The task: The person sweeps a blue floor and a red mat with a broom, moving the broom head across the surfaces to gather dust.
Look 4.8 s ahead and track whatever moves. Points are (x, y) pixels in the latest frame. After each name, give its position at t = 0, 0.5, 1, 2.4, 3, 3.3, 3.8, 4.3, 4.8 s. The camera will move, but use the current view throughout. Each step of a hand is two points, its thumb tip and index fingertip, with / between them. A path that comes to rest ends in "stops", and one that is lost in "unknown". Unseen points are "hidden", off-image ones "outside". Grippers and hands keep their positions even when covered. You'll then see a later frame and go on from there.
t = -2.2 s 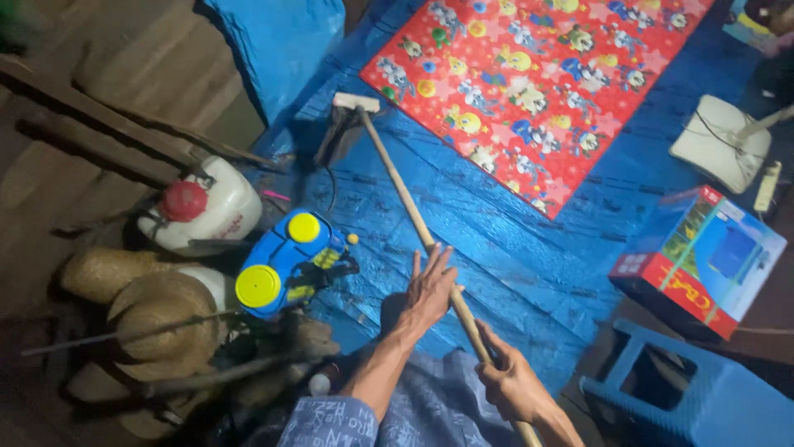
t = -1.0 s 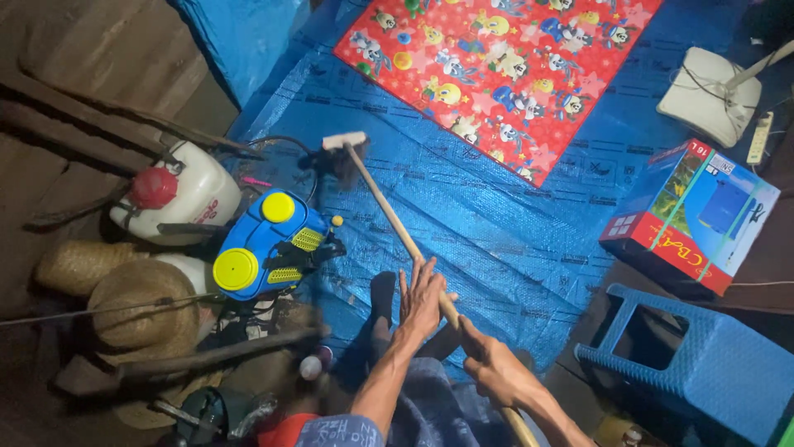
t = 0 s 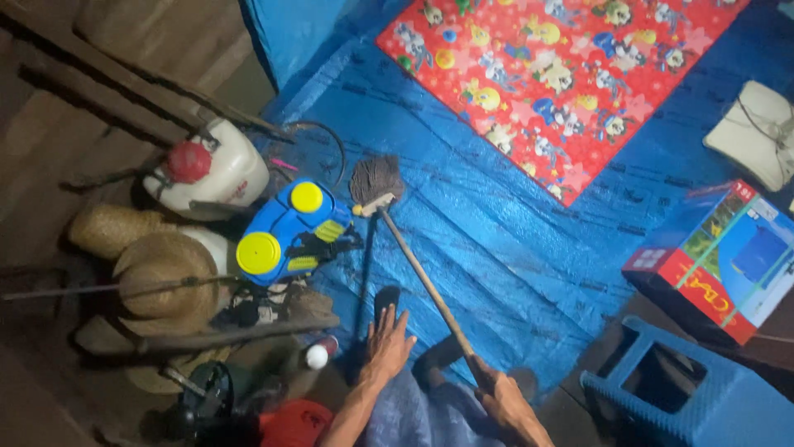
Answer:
wooden-handled broom with grey mop head: (434, 296) (405, 214) (402, 196) (470, 358) (390, 376) (428, 364) (544, 428) (519, 418) (417, 342)
left hand: (414, 338)/(405, 309) (377, 291)/(369, 267) (352, 287)/(343, 262) (486, 441)/(480, 430) (410, 438)/(412, 431) outside outside/(482, 419) (426, 422)/(437, 380) (385, 388)/(386, 349)
right hand: (479, 390)/(471, 348) (422, 263)/(423, 240) (414, 243)/(414, 225) outside outside outside outside outside (413, 390)/(415, 373)

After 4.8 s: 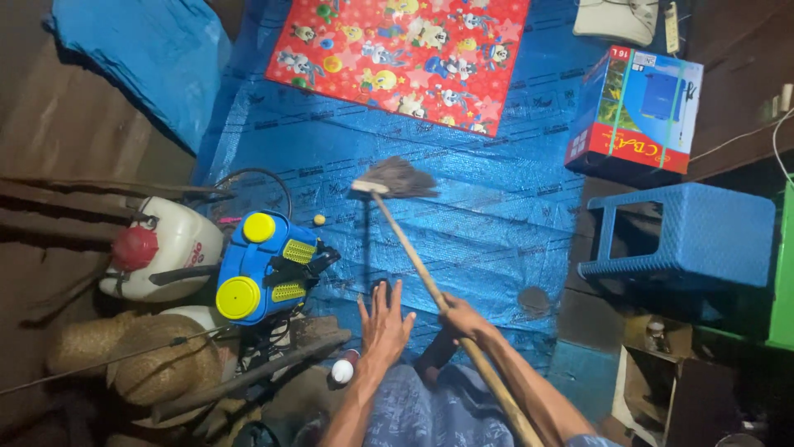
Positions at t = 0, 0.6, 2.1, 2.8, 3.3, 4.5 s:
wooden-handled broom with grey mop head: (423, 274) (402, 251) (502, 282) (372, 234) (435, 243) (567, 319)
left hand: (413, 314)/(397, 281) (403, 307)/(380, 275) (446, 311)/(439, 273) (371, 301)/(355, 261) (415, 294)/(409, 252) (467, 338)/(468, 297)
right hand: (440, 315)/(434, 302) (421, 299)/(421, 268) (506, 340)/(506, 317) (389, 275)/(385, 253) (449, 290)/(446, 271) (556, 369)/(558, 351)

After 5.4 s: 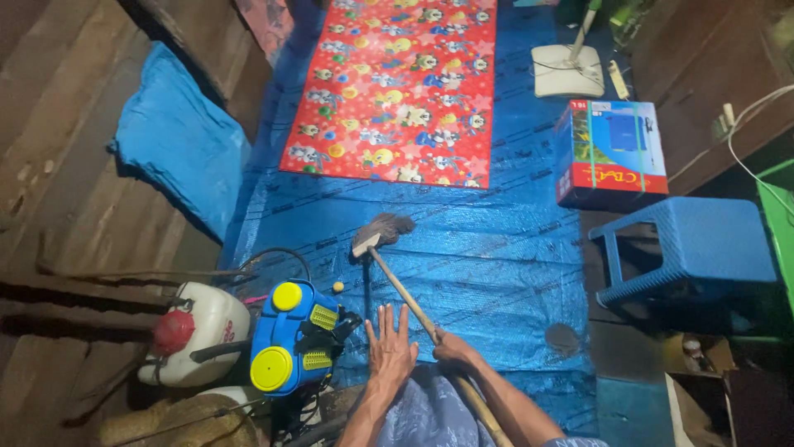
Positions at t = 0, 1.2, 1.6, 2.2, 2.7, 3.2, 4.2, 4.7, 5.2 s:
wooden-handled broom with grey mop head: (412, 304) (606, 328) (602, 335) (494, 297) (400, 303) (462, 303) (549, 332) (459, 306) (404, 312)
left hand: (416, 345)/(401, 305) (505, 365)/(498, 326) (498, 364)/(491, 339) (436, 343)/(426, 316) (392, 342)/(380, 318) (427, 350)/(419, 323) (451, 353)/(448, 324) (419, 352)/(415, 325) (390, 359)/(380, 334)
right hand: (434, 351)/(430, 335) (615, 381)/(620, 359) (607, 387)/(605, 377) (507, 347)/(504, 335) (417, 343)/(416, 329) (475, 354)/(473, 334) (548, 386)/(548, 373) (468, 359)/(466, 346) (425, 361)/(422, 348)

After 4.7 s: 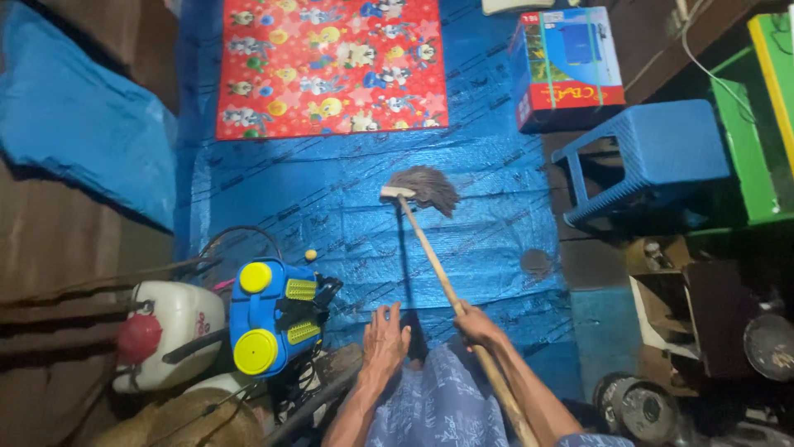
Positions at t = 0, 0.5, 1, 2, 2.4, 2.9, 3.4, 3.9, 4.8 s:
wooden-handled broom with grey mop head: (439, 271) (385, 287) (445, 281) (565, 303) (463, 303) (451, 312) (544, 308) (633, 313) (508, 309)
left hand: (406, 329)/(397, 303) (378, 343)/(363, 319) (413, 326)/(402, 300) (481, 356)/(467, 328) (453, 366)/(433, 342) (457, 380)/(436, 358) (523, 369)/(506, 343) (539, 374)/(522, 346) (500, 371)/(478, 349)
right hand: (456, 322)/(453, 308) (414, 331)/(409, 319) (469, 338)/(468, 308) (582, 357)/(575, 341) (496, 349)/(487, 334) (494, 359)/(479, 338) (580, 365)/(571, 337) (662, 375)/(654, 348) (548, 359)/(538, 341)

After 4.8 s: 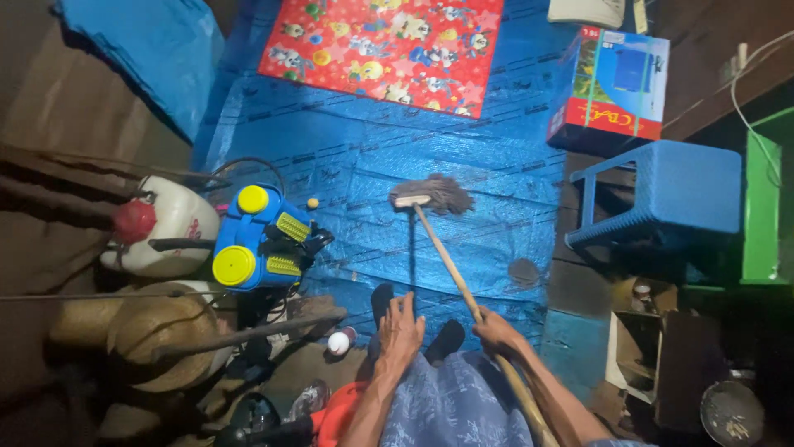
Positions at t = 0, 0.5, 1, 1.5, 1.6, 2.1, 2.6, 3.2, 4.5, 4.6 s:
wooden-handled broom with grey mop head: (455, 276) (409, 283) (494, 299) (554, 325) (551, 329) (486, 299) (413, 274) (470, 279) (495, 284) (478, 275)
left hand: (422, 317)/(409, 293) (413, 330)/(397, 305) (453, 328)/(446, 301) (463, 325)/(458, 296) (461, 326)/(455, 297) (440, 322)/(432, 293) (405, 314)/(390, 285) (441, 310)/(429, 278) (449, 305)/(445, 273) (442, 303)/(436, 270)
right hand: (476, 329)/(474, 314) (441, 330)/(436, 319) (504, 352)/(506, 326) (555, 390)/(566, 372) (549, 391)/(554, 372) (501, 364)/(497, 343) (440, 320)/(435, 310) (493, 328)/(487, 314) (506, 342)/(504, 323) (491, 328)/(487, 305)

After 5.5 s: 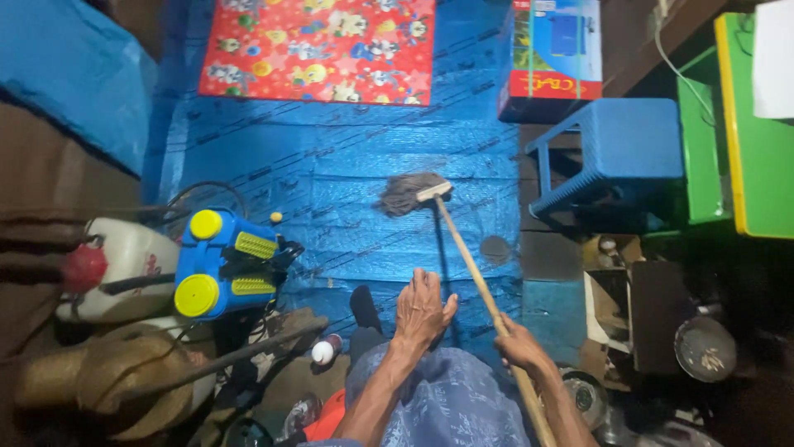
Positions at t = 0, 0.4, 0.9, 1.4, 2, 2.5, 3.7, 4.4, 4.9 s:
wooden-handled broom with grey mop head: (478, 278) (540, 299) (506, 285) (430, 251) (378, 269) (440, 266) (515, 286) (403, 260) (384, 268)
left hand: (455, 297)/(435, 283) (463, 305)/(458, 287) (442, 295)/(437, 278) (385, 290)/(377, 277) (360, 296)/(349, 286) (416, 284)/(404, 271) (436, 298)/(427, 277) (377, 305)/(363, 279) (381, 312)/(365, 286)
right hand: (498, 345)/(502, 313) (543, 361)/(550, 334) (513, 347)/(520, 322) (447, 300)/(446, 288) (411, 310)/(407, 297) (468, 319)/(460, 297) (523, 347)/(528, 320) (423, 306)/(419, 286) (412, 314)/(403, 285)

